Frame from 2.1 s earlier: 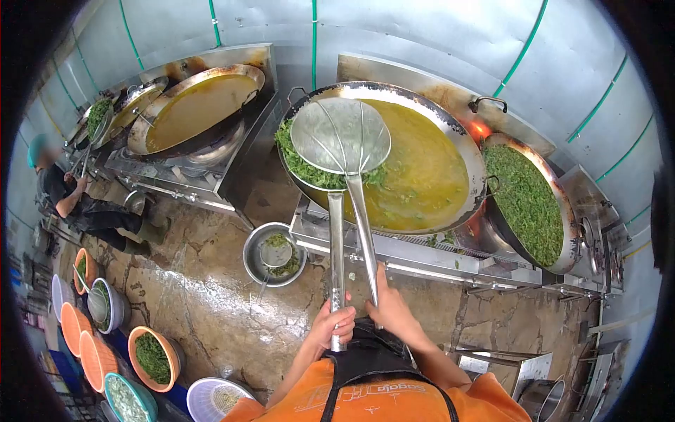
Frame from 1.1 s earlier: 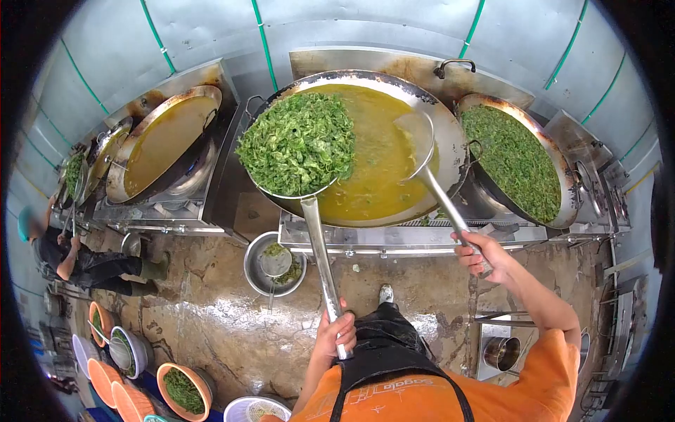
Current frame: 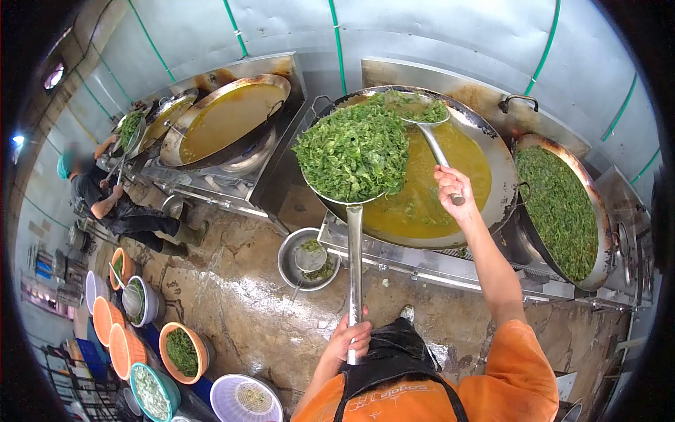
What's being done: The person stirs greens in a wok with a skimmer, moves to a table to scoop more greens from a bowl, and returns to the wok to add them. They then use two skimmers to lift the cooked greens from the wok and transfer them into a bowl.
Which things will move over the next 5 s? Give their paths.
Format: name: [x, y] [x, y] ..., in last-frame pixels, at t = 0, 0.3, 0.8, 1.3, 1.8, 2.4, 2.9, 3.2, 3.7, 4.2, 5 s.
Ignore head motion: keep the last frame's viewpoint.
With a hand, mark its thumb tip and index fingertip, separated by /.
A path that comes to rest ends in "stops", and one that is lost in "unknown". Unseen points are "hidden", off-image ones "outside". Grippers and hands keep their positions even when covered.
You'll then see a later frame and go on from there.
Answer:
metal mesh skimmer: [424, 127] [436, 128] [455, 113] [450, 143] [417, 114] [394, 180] [462, 203] [433, 204] [423, 142] [437, 96] [423, 122]
heap of cooked greens: [351, 152] [349, 153] [350, 156] [350, 158] [349, 159] [335, 178] [355, 155] [357, 154] [356, 153] [352, 155] [356, 159]
left hand: [367, 325]/[366, 313] [364, 325]/[363, 314] [357, 324]/[358, 311] [353, 323]/[354, 312] [351, 324]/[354, 312] [356, 326]/[358, 315] [356, 326]/[357, 316] [361, 326]/[360, 316] [367, 326]/[366, 314] [368, 327]/[367, 313] [350, 326]/[351, 314]
right hand: [446, 167]/[445, 168] [462, 196]/[453, 190] [483, 215]/[475, 206] [470, 242]/[462, 231] [433, 267]/[448, 239] [422, 296]/[430, 275] [473, 287]/[469, 286] [466, 271]/[456, 268] [443, 168]/[440, 169] [459, 168]/[453, 165] [440, 267]/[451, 244]

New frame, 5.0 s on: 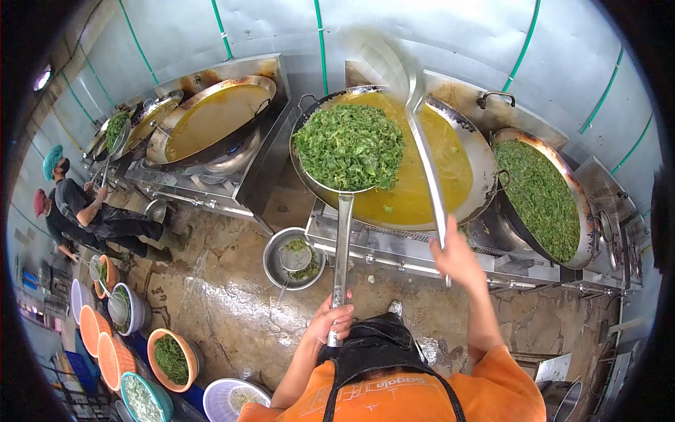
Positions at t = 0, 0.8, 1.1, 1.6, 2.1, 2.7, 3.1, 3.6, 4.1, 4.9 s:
large metal mesh skimmer: [346, 197] [346, 197] [347, 197] [349, 196] [348, 195] [346, 195] [345, 195] [339, 200] [343, 199] [334, 218]
metal mesh skimmer: [411, 112] [477, 171] [463, 202] [417, 177] [412, 128] [429, 117] [434, 102] [369, 173] [423, 186] [376, 210]
heap of cooked greens: [349, 147] [348, 145] [347, 146] [342, 147] [339, 150] [341, 149] [347, 149] [331, 169] [355, 145] [350, 155]
left hand: [351, 308]/[350, 296] [353, 308]/[353, 297] [355, 308]/[354, 297] [360, 307]/[358, 296] [366, 307]/[363, 296] [365, 307]/[362, 296] [355, 309]/[353, 297] [353, 310]/[352, 298] [349, 309]/[349, 297] [349, 265]/[353, 259]
right hand: [433, 243]/[441, 222] [486, 254]/[485, 251] [485, 271]/[473, 274] [454, 220]/[444, 221] [433, 150]/[429, 151] [448, 172]/[442, 168] [433, 218]/[437, 206] [391, 277]/[396, 256] [426, 284]/[427, 277] [421, 287]/[415, 282]

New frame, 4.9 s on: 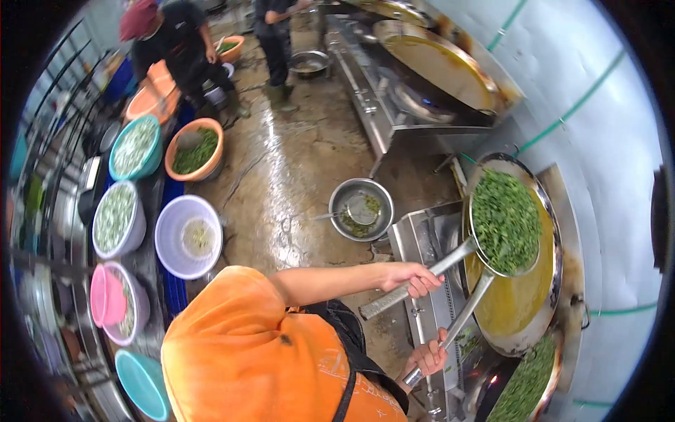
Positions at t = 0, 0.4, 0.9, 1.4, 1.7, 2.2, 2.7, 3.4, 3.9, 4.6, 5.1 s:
large metal mesh skimmer: [470, 245] [461, 267] [312, 323] [172, 311] [161, 285] [157, 260] [158, 249] [159, 244] [151, 257] [139, 271] [152, 256]
metal mesh skimmer: [488, 274] [490, 291] [417, 299] [224, 278] [180, 257] [163, 228] [174, 208] [154, 207] [152, 226] [138, 233] [157, 248]
heap of cooked greens: [505, 222] [509, 215] [401, 170] [218, 222] [194, 239] [194, 248] stops
left hand: [438, 279]/[442, 279] [423, 317]/[428, 311] [303, 390]/[308, 379] [197, 364]/[197, 357] [172, 303]/[170, 305] [172, 271]/[171, 273] [169, 269]/[168, 275] [166, 267]/[167, 272] [160, 279]/[160, 281] [151, 291]/[152, 292] [155, 285]/[155, 285]
right hand: [443, 347]/[445, 339] [444, 374]/[445, 365] [416, 406]/[412, 394] [292, 351]/[289, 343] [210, 276]/[209, 278] [183, 249]/[184, 247] [196, 226]/[198, 224] [177, 228]/[179, 224] [178, 243]/[181, 237] [166, 265]/[168, 256] [187, 298]/[189, 287]

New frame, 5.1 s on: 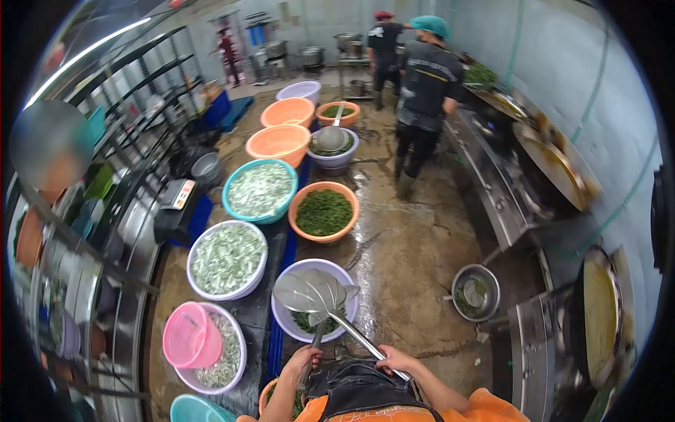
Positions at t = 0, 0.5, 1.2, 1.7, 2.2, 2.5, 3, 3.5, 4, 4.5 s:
large metal mesh skimmer: [322, 320] [426, 352] [585, 313] [627, 335] hidden hidden hidden hidden hidden hidden
metal mesh skimmer: [335, 312] [472, 355] hidden hidden hidden hidden hidden hidden hidden hidden
left hand: [321, 352]/[319, 351] [398, 370]/[410, 369] [544, 359]/[554, 349] [593, 373]/[600, 366] unknown
right hand: [376, 367]/[373, 356] [447, 419]/[450, 414] unknown

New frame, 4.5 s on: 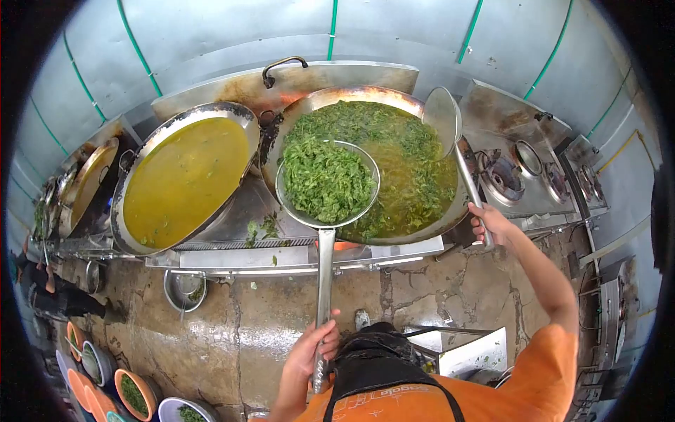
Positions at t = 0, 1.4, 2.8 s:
large metal mesh skimmer: [327, 232] [320, 240] [304, 248]
metal mesh skimmer: [457, 148] [391, 147] [357, 222]
heap of cooked greens: [326, 179] [317, 195] [287, 228]
left hand: [331, 324]/[339, 316] [328, 320]/[325, 324] [321, 336]/[321, 328]
right hand: [469, 204]/[474, 212] [418, 188]/[417, 188] [391, 330]/[397, 321]

